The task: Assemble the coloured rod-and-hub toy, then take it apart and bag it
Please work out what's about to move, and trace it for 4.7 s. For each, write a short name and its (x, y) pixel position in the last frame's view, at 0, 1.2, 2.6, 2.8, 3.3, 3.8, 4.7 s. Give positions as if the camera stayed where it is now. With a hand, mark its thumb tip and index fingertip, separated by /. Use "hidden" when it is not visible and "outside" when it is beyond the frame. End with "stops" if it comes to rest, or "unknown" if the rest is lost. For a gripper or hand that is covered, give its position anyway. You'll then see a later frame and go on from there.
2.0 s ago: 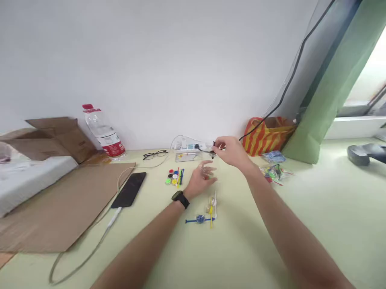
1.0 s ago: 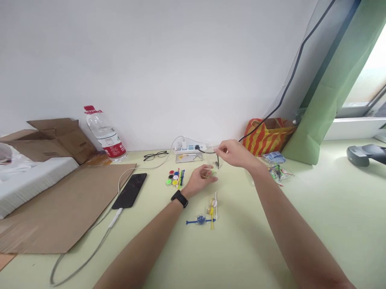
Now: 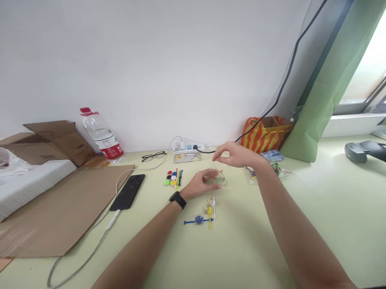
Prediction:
clear zip bag: (219, 176) (205, 165) (205, 168) (205, 167) (206, 169) (207, 169) (209, 170)
white rod-and-hub spinner: (212, 204) (212, 203) (208, 163) hidden hidden hidden hidden
yellow rod-and-hub spinner: (209, 212) (209, 212) (209, 212) (209, 212) (207, 217) (202, 172) (211, 152)
left hand: (221, 188)/(221, 175) (210, 180)/(208, 166) (211, 177)/(207, 166) (210, 181)/(207, 167) (211, 181)/(208, 168) unknown
right hand: (220, 160)/(214, 164) (212, 212)/(210, 200) (206, 165)/(209, 167) (214, 208)/(207, 201) (205, 224)/(205, 211) (207, 176)/(202, 173) (212, 147)/(211, 149)

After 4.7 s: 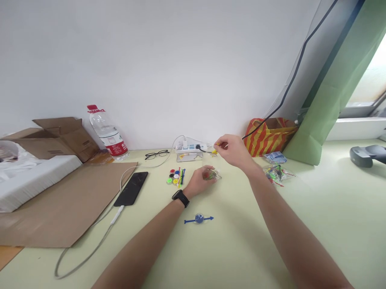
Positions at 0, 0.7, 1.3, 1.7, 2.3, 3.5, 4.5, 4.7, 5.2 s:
yellow rod-and-hub spinner: (215, 151) (210, 175) (206, 173) (206, 174) (207, 175) (205, 173) (212, 175) (210, 179) (206, 170)
blue rod-and-hub spinner: (199, 218) (199, 218) (199, 218) (199, 183) (215, 150) (206, 165) (216, 168) (214, 174) (211, 167)
left hand: (216, 181)/(215, 170) (216, 180)/(213, 170) (213, 179)/(211, 166) (212, 177)/(210, 174) (216, 181)/(214, 170) (217, 177)/(214, 169) (220, 170)/(217, 161) (214, 164)/(214, 159) (204, 158)/(202, 153)
right hand: (216, 147)/(215, 148) (211, 154)/(213, 156) (209, 233)/(207, 217) (199, 197)/(205, 182) (213, 142)/(212, 147) (217, 146)/(216, 147) (224, 139)/(224, 142) (221, 153)/(223, 149) (219, 156)/(219, 157)

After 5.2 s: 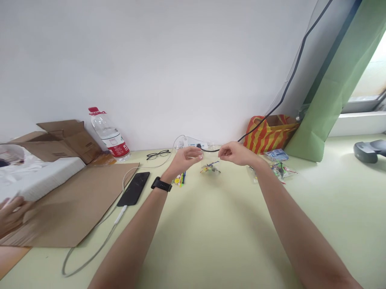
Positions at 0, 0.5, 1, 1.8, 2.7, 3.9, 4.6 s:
clear zip bag: (210, 163) (204, 156) (200, 178) (211, 214) (215, 216) (212, 213) (215, 216)
yellow rod-and-hub spinner: (206, 169) (197, 162) (193, 186) (202, 219) (206, 221) (203, 217) (206, 219)
blue rod-and-hub spinner: (211, 165) (203, 157) (199, 177) (210, 215) (214, 216) (213, 212) (215, 214)
left hand: (204, 157)/(203, 151) (195, 140)/(195, 144) (190, 154)/(186, 158) (209, 194)/(210, 193) (213, 194)/(213, 195) (199, 189)/(201, 189) (208, 192)/(207, 185)
right hand: (219, 155)/(220, 156) (219, 142)/(217, 138) (209, 195)/(209, 199) (215, 195)/(215, 197) (222, 198)/(218, 190) (225, 191)/(218, 191) (215, 192)/(215, 194)

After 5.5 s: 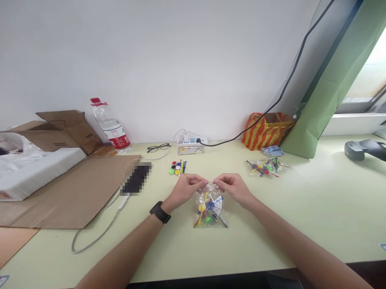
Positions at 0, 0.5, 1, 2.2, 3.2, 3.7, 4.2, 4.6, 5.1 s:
clear zip bag: (210, 206) (210, 205) (208, 203) (207, 197) (208, 195) (209, 202) (207, 202) (208, 195) (239, 165)
yellow rod-and-hub spinner: (201, 208) (202, 207) (201, 203) (201, 197) (201, 195) (203, 200) (201, 200) (202, 193) hidden
blue rod-and-hub spinner: (210, 206) (210, 204) (209, 201) (209, 195) (209, 192) (211, 199) (209, 199) (209, 191) hidden
left hand: (209, 183)/(208, 185) (208, 185)/(207, 185) (206, 183)/(206, 184) (206, 183)/(205, 177) (203, 182)/(203, 181) (210, 187)/(212, 188) (208, 185)/(205, 190) (203, 179)/(200, 182) (189, 166)/(188, 169)
right hand: (213, 182)/(213, 186) (214, 184)/(210, 182) (215, 183)/(211, 183) (216, 181)/(213, 178) (217, 180)/(216, 180) (210, 190)/(212, 193) (212, 186)/(214, 193) (216, 181)/(217, 186) (235, 165)/(233, 167)

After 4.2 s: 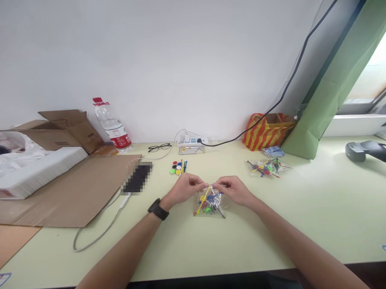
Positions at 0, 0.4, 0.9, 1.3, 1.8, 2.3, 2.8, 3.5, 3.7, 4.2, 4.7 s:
clear zip bag: (209, 201) (210, 194) (241, 165) (249, 169) (258, 167) stops
blue rod-and-hub spinner: (210, 199) (210, 191) hidden hidden hidden hidden hidden hidden hidden hidden hidden
red round hub: (175, 163) (175, 163) (175, 163) (175, 163) (175, 163) (175, 163) (175, 163) (175, 163) (206, 178) (203, 181) (194, 174)
blue round hub: (180, 164) (180, 164) (179, 164) (179, 164) (198, 172) (203, 176) (214, 186) (210, 180) stops
black round hub: (174, 167) (174, 167) (174, 167) (174, 167) (174, 167) (174, 167) (204, 186) hidden hidden hidden hidden
white round hub: (179, 168) (179, 168) (179, 168) (179, 168) (179, 168) (179, 168) (209, 189) (200, 184) (200, 184) (200, 184) hidden
green round hub: (173, 172) (173, 172) hidden hidden hidden (190, 178) (199, 190) hidden hidden hidden hidden
yellow round hub: (179, 172) (179, 172) (179, 172) (179, 172) (179, 172) (179, 172) (203, 193) (196, 183) hidden hidden hidden
red arrow rod: hidden hidden hidden hidden hidden (212, 187) (216, 190) (217, 184) (217, 181) (214, 179) (212, 172)
bunch of coloured arrow rods: (184, 167) (184, 167) (184, 167) (183, 168) (200, 179) (212, 192) (215, 194) (211, 188) stops
left hand: (209, 185)/(206, 190) (204, 178)/(201, 182) (190, 166)/(189, 169) (189, 177)/(186, 165) (202, 187)/(203, 175) (188, 173)/(184, 163) (211, 198)/(217, 183) (205, 188)/(205, 183) (204, 186)/(209, 177) (204, 185)/(208, 181) (204, 177)/(202, 173)
right hand: (214, 185)/(215, 193) (218, 181)/(218, 185) (237, 165)/(234, 167) (230, 177)/(229, 180) (232, 173)/(230, 167) (218, 193)/(212, 180) (213, 199)/(210, 176) (222, 184)/(218, 186) (222, 181)/(218, 183) (222, 181)/(219, 183) (221, 174)/(215, 175)

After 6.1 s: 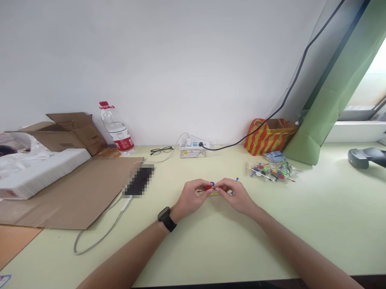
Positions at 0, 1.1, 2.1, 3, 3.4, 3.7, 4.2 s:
red round hub: (209, 188) (211, 188) (208, 182) (207, 181) (207, 180) (209, 183) (209, 184)
red arrow rod: (214, 189) (211, 190) (209, 182) (209, 181) (209, 180) (211, 183) (211, 184)
left hand: (214, 190)/(215, 188) (212, 187)/(214, 189) (209, 183)/(209, 179) (209, 182)/(207, 180) (208, 181)/(207, 179) (210, 184)/(209, 181) (211, 184)/(210, 182)
right hand: (217, 188)/(214, 190) (218, 186)/(214, 186) (220, 187)/(225, 200) (224, 178)/(216, 179) (232, 175)/(225, 195) (228, 177)/(215, 184) (227, 178)/(213, 186)

